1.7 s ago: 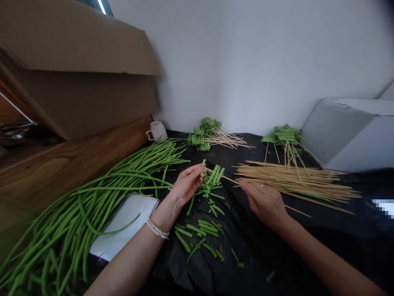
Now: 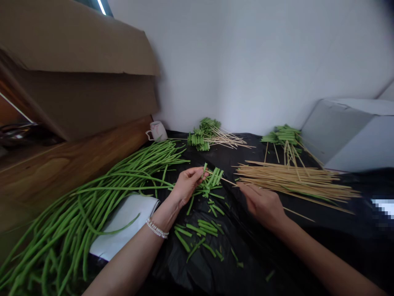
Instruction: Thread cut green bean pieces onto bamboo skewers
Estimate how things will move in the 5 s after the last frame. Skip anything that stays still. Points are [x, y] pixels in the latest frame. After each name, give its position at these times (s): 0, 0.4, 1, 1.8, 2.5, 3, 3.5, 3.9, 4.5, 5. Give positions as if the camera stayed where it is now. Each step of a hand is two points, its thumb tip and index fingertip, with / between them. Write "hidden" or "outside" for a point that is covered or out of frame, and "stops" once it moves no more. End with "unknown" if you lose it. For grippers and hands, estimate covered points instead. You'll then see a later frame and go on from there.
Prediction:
left hand: [206, 170]/[208, 170] [204, 169]/[205, 169] [208, 172]/[207, 172] [209, 174]/[209, 175] [200, 194]/[202, 180] [194, 174]/[196, 167] [183, 174]/[185, 175] [181, 186]/[182, 183] [183, 182]/[186, 181] [189, 168]/[191, 165]

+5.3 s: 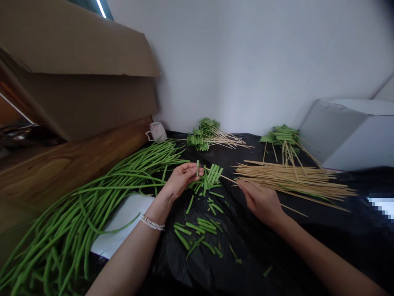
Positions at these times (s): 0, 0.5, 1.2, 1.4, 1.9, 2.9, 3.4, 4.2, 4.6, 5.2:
cut green bean piece: [198, 168] [201, 169] [202, 170] [203, 170] [205, 172] hidden hidden hidden hidden hidden
left hand: [200, 169]/[199, 167] [203, 171]/[204, 168] [203, 172]/[202, 170] [203, 171]/[201, 169] [205, 175]/[204, 173] [185, 176]/[185, 175] [197, 171]/[198, 171] [191, 179]/[190, 179] [191, 173]/[192, 173] [191, 177]/[192, 175]

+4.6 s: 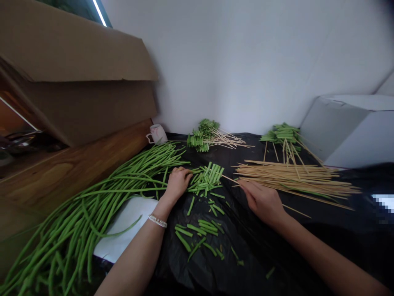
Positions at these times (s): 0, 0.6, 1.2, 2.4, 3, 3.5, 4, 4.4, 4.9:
left hand: [192, 174]/[193, 174] [191, 178]/[192, 177] [197, 169]/[198, 167] [204, 171]/[203, 170] [204, 172]/[203, 168] [203, 172]/[201, 169] [203, 174]/[201, 171] [204, 174]/[203, 172] [199, 190]/[190, 194]

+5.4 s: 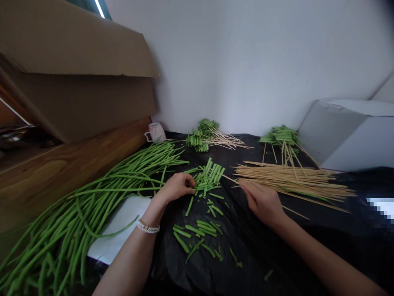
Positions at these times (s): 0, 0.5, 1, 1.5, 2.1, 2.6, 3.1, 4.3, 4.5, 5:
cut green bean piece: hidden hidden hidden hidden [198, 164] [201, 168] [202, 167] [201, 170] [201, 168] [202, 171]
left hand: [195, 191]/[194, 188] [184, 170]/[188, 167] [185, 176]/[186, 172] [183, 175]/[186, 172] [198, 169]/[199, 165] [202, 172]/[203, 168] [203, 173]/[202, 169] [204, 175]/[201, 174] [203, 173]/[203, 171] [205, 176]/[205, 177]

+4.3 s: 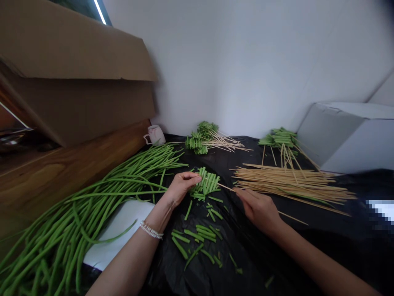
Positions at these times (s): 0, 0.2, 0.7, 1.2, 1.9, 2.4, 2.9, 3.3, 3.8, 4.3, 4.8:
bamboo skewer with green bean pieces: [225, 187] [224, 185] [225, 187] [225, 185] [225, 187] [225, 182] [216, 169] [215, 165] [281, 134] [283, 149] [283, 149]
left hand: [203, 178]/[200, 177] [202, 176]/[202, 174] [204, 180]/[204, 180] [203, 177]/[204, 179] [206, 178]/[203, 186] [209, 181]/[210, 179] [189, 165]/[185, 165] [185, 162]/[184, 162] [193, 167]/[193, 164] [194, 168]/[195, 165] [200, 171]/[201, 177]
right hand: [243, 197]/[233, 190] [243, 197]/[233, 189] [244, 198]/[233, 191] [245, 196]/[234, 189] [245, 198]/[234, 190] [245, 194]/[234, 185] [251, 183]/[256, 188] [257, 183]/[255, 188] [277, 164]/[272, 168] [276, 168]/[283, 156] [258, 185]/[257, 187]

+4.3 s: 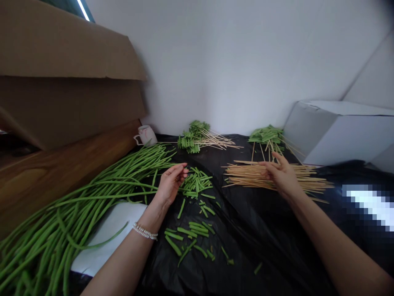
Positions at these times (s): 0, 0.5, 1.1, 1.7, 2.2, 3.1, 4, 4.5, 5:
bamboo skewer: hidden hidden [250, 171] [241, 185] [241, 185] [239, 184] [235, 187] stops
cut green bean piece: hidden hidden hidden hidden hidden [193, 177] [201, 179] stops
left hand: [185, 167]/[186, 165] [191, 170]/[192, 176] [192, 172]/[192, 178] [197, 187]/[192, 188] [185, 183]/[192, 183] [197, 176]/[196, 177] [201, 180]/[203, 176] stops
right hand: [263, 163]/[270, 152] [248, 181]/[247, 183] [251, 177]/[249, 176] [238, 188]/[229, 183] [238, 188]/[231, 183] [237, 188]/[230, 181] [238, 190]/[225, 182] stops

